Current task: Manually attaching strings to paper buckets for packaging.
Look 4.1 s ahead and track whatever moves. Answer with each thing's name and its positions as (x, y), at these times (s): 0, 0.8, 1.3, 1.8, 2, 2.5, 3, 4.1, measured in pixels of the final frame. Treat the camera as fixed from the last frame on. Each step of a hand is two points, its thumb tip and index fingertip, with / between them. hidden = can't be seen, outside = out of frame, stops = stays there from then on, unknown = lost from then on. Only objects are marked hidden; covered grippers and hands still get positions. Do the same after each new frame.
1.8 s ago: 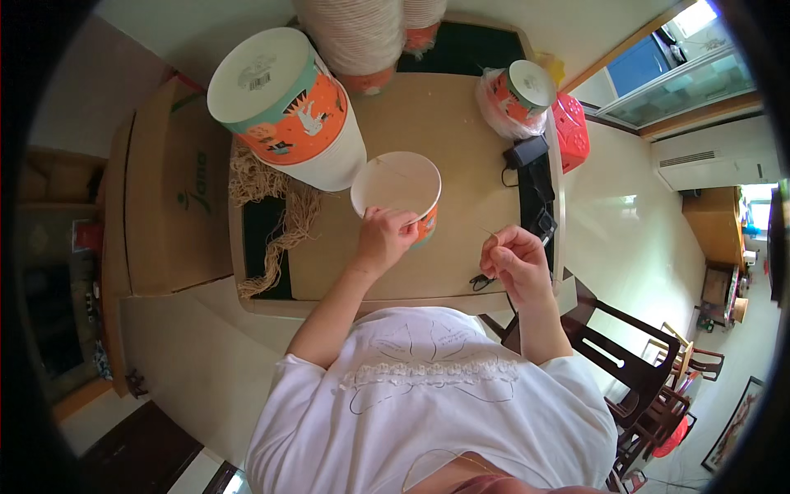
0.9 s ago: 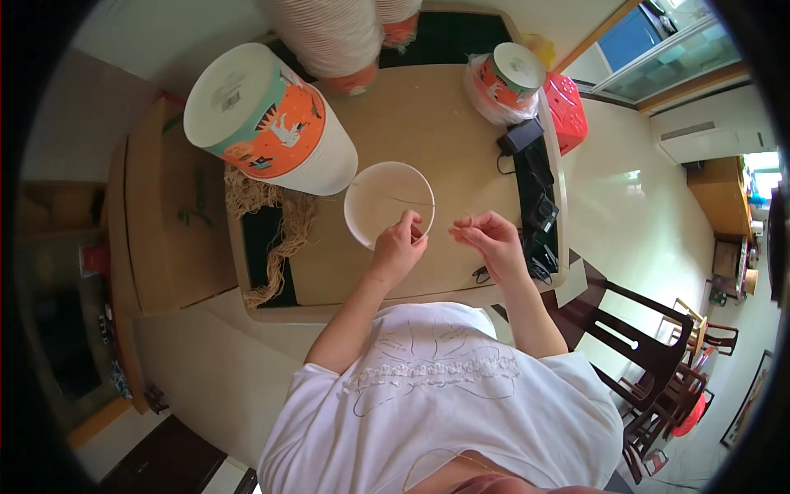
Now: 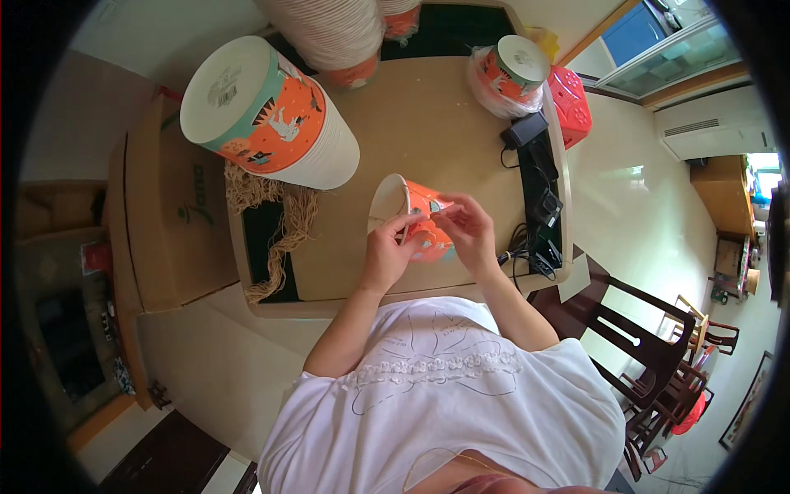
orange and teal paper bucket: (413, 219) (421, 218) (420, 221) (404, 216) (403, 217) (398, 232) (386, 225) (387, 228)
tan twine string: (393, 220) (407, 219) (406, 216) (388, 206) (387, 205) (386, 205) (393, 192) (393, 193)
left hand: (421, 232)/(424, 217) (415, 221)/(412, 228) (412, 230)/(409, 212) (407, 223)/(404, 217) (405, 222)/(401, 220) (405, 227)/(411, 223) (415, 236)/(415, 217) (414, 233)/(415, 223)
right hand: (436, 220)/(438, 200) (425, 231)/(427, 227) (428, 224)/(430, 219) (426, 231)/(428, 224) (424, 233)/(425, 227) (425, 227)/(428, 222) (429, 229)/(430, 223) (425, 233)/(426, 226)

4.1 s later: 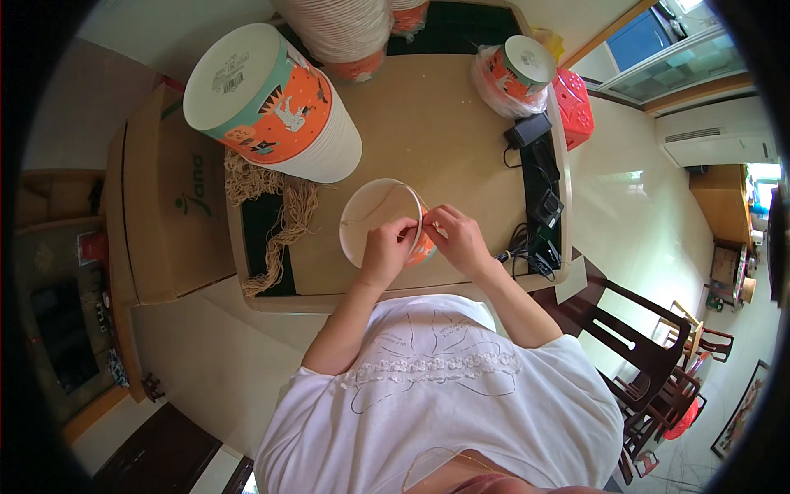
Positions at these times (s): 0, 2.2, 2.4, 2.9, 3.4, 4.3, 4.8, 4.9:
orange and teal paper bucket: (388, 224) (434, 133) (462, 56) hidden outside (383, 239) (391, 221) (396, 222)
tan twine string: (395, 189) (431, 197) (386, 122) (426, 150) (358, 120) (398, 245) (384, 228) (385, 219)
left hand: (415, 230)/(416, 220) (393, 167)/(367, 129) (383, 101)/(372, 67) unknown
right hand: (427, 230)/(428, 223) (474, 160)/(477, 156) (479, 172)/(476, 179) (593, 173)/(656, 247) (588, 205)/(603, 249) (423, 227)/(423, 222) (428, 245)/(431, 241) (431, 251)/(434, 245)

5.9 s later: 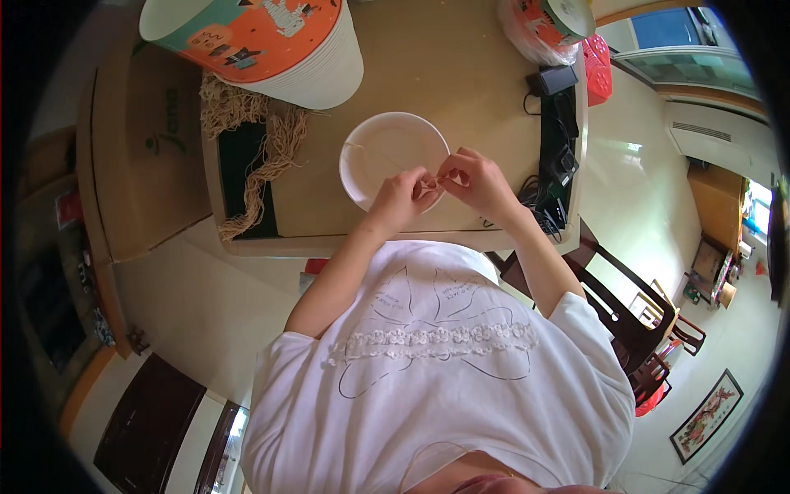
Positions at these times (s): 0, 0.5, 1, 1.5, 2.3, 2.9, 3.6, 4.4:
orange and teal paper bucket: (395, 164) (394, 167) (390, 169) (386, 174) (386, 186) stops
tan twine string: (385, 162) (387, 160) (377, 171) (370, 170) (367, 185) (373, 183) stops
left hand: (439, 193)/(427, 188) (433, 200)/(427, 194) (416, 193)/(415, 189) (415, 187)/(420, 196) (422, 189)/(426, 197) (428, 193)/(428, 193) (431, 195)/(430, 194) (435, 202)/(427, 195)
right hand: (442, 181)/(445, 175) (444, 196)/(444, 191) (442, 209)/(440, 203) (433, 199)/(431, 193) (435, 199)/(431, 192) (442, 198)/(442, 194) (443, 198)/(445, 194) (441, 185)/(444, 180)

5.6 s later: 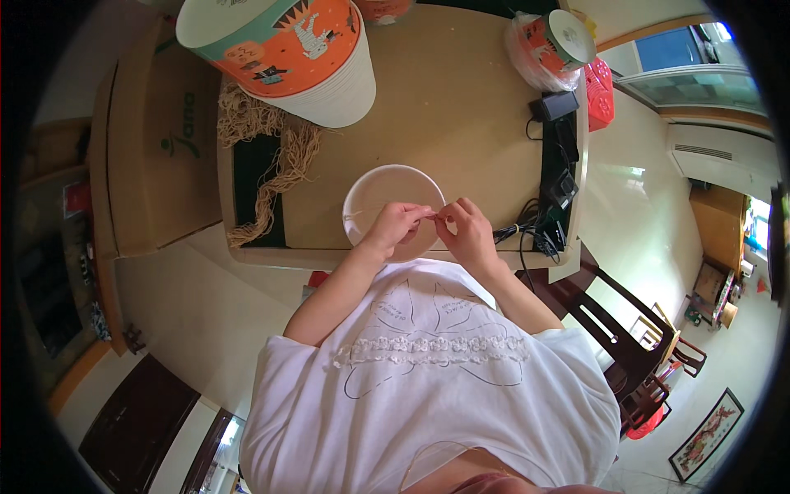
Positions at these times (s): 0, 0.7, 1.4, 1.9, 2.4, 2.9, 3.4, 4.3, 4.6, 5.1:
right hand: (438, 223)/(443, 219) (443, 228)/(443, 223) (442, 221)/(445, 216) (439, 208)/(439, 203) (436, 212)/(434, 205) (435, 214)/(436, 209) stops

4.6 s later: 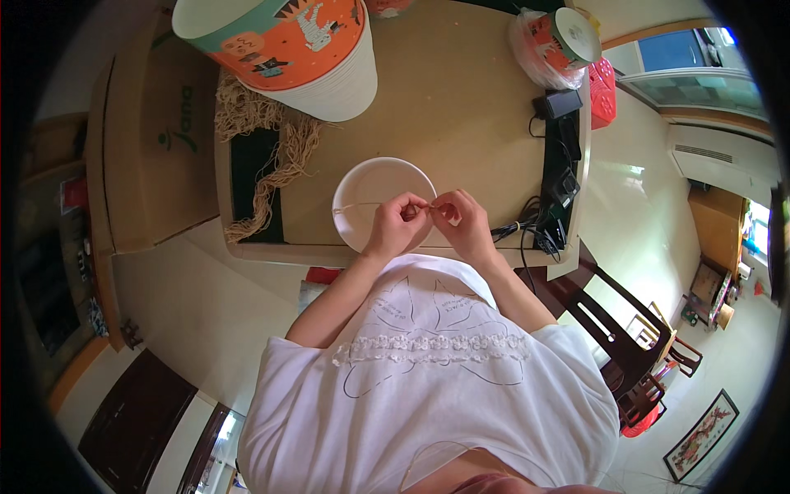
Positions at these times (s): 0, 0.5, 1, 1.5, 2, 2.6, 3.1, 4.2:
right hand: (435, 212)/(437, 205) (436, 210)/(438, 209) (433, 216)/(435, 209) (433, 211)/(435, 208) (430, 221)/(441, 208) (435, 218)/(437, 210) (430, 235)/(430, 231) (432, 209)/(429, 200)

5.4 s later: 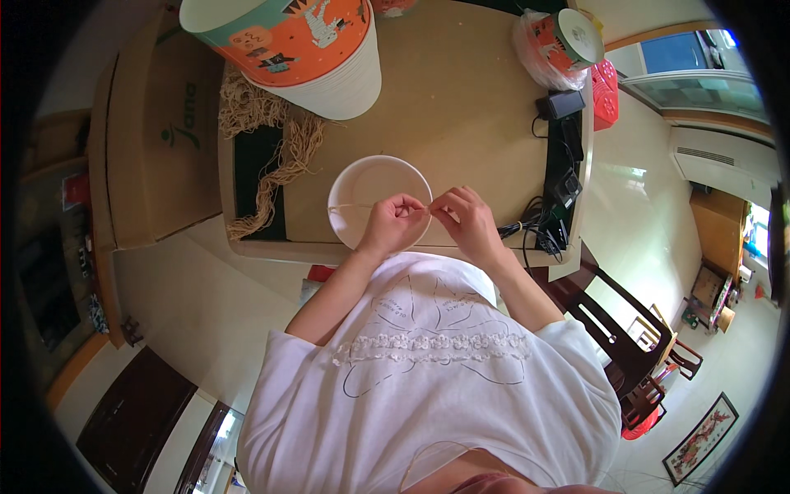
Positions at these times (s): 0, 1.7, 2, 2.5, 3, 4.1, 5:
tan twine string: (370, 206) (377, 199) (380, 198) (380, 197) (387, 198) stops
right hand: (436, 213)/(435, 209) (439, 208)/(432, 188) (438, 214)/(430, 192) (441, 206)/(437, 188) (437, 197)/(434, 178) (446, 223)/(449, 216) (441, 222)/(444, 216)

